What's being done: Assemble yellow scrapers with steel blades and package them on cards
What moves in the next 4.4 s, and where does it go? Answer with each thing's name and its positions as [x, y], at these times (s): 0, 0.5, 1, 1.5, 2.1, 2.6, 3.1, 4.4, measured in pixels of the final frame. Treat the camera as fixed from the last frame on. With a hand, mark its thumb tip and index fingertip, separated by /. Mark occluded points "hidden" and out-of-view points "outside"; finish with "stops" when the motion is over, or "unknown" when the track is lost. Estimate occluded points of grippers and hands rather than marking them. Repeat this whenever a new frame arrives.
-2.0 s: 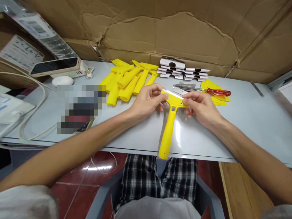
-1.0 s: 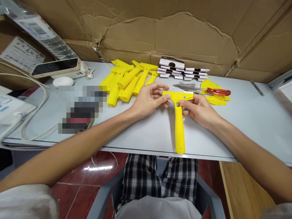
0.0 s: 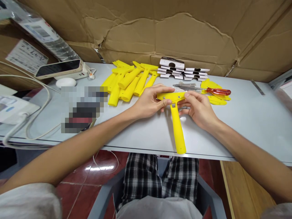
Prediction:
yellow scraper with steel blade: [176, 119] [175, 120] [162, 105] [170, 97] [161, 103] [162, 105] [166, 111] [164, 109]
left hand: [176, 101]/[177, 92] [177, 101]/[175, 92] [173, 111]/[176, 94] [164, 106]/[174, 98] [172, 96]/[169, 85] [173, 97]/[170, 88] [178, 103]/[175, 95] [176, 101]/[174, 92]
right hand: [179, 96]/[178, 94] [180, 98]/[182, 100] [176, 104]/[183, 102] [178, 96]/[179, 102] [193, 102]/[188, 100] [192, 101]/[187, 102] [194, 102]/[195, 104] [197, 96]/[194, 96]

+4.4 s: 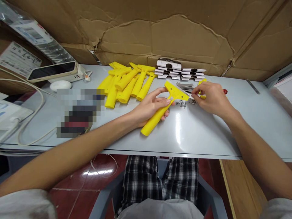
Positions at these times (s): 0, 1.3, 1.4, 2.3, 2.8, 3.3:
yellow scraper with steel blade: [162, 110] [166, 118] [167, 118] [164, 107] stops
red-handled screwdriver: [224, 91] [224, 91] [224, 91] [210, 90] [210, 90] [221, 70]
left hand: [174, 101]/[171, 92] [183, 109]/[178, 101] [184, 109]/[178, 101] [171, 97]/[169, 90] stops
right hand: [194, 95]/[192, 96] [179, 99]/[181, 99] [179, 100]/[182, 99] [208, 90]/[210, 84] [213, 95]/[213, 92] [226, 80]/[226, 74]

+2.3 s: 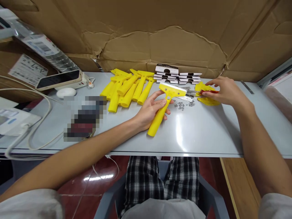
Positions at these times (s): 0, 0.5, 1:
red-handled screwdriver: [206, 92] [207, 92] [215, 74]
right hand: [204, 93]/[206, 86] [209, 97]/[209, 94] [220, 83]/[220, 77]

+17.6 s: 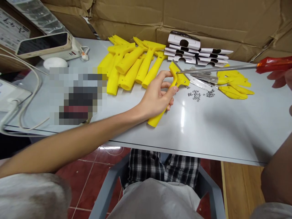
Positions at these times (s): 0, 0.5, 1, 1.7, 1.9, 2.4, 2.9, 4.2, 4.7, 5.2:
yellow scraper with steel blade: [169, 97] [168, 96] [169, 99] [173, 96] [174, 96] [172, 95] [181, 92] [191, 89] [224, 60] [229, 58]
red-handled screwdriver: hidden hidden hidden [231, 82] [243, 84] stops
black and white packaging card: [184, 41] [184, 41] [184, 41] [184, 41] [184, 41] [184, 41] [184, 41] hidden [197, 73] [189, 70]
left hand: [183, 88]/[177, 77] [183, 86]/[178, 75] [181, 85]/[181, 84] [183, 82]/[180, 80] [185, 81]/[180, 78] [186, 85]/[168, 84] [187, 81]/[174, 79] unknown

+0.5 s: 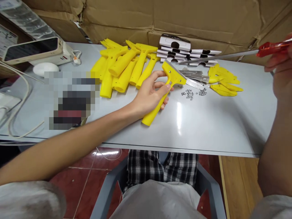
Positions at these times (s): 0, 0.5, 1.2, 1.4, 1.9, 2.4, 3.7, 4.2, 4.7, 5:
yellow scraper with steel blade: [162, 96] [163, 99] [167, 95] [168, 96] [166, 95] [174, 92] [183, 88] [212, 60] [217, 58] [241, 53]
red-handled screwdriver: hidden hidden [222, 80] [231, 81] [231, 81] [231, 81] [231, 81] [231, 81] [231, 81] hidden
black and white packaging card: [175, 44] [175, 44] [175, 44] [175, 44] [175, 44] [175, 44] hidden [188, 73] [180, 70] [179, 75]
left hand: [176, 86]/[170, 76] [174, 85]/[174, 84] [176, 82]/[173, 80] [177, 81]/[173, 79] [178, 85]/[161, 84] [178, 81]/[167, 79] unknown

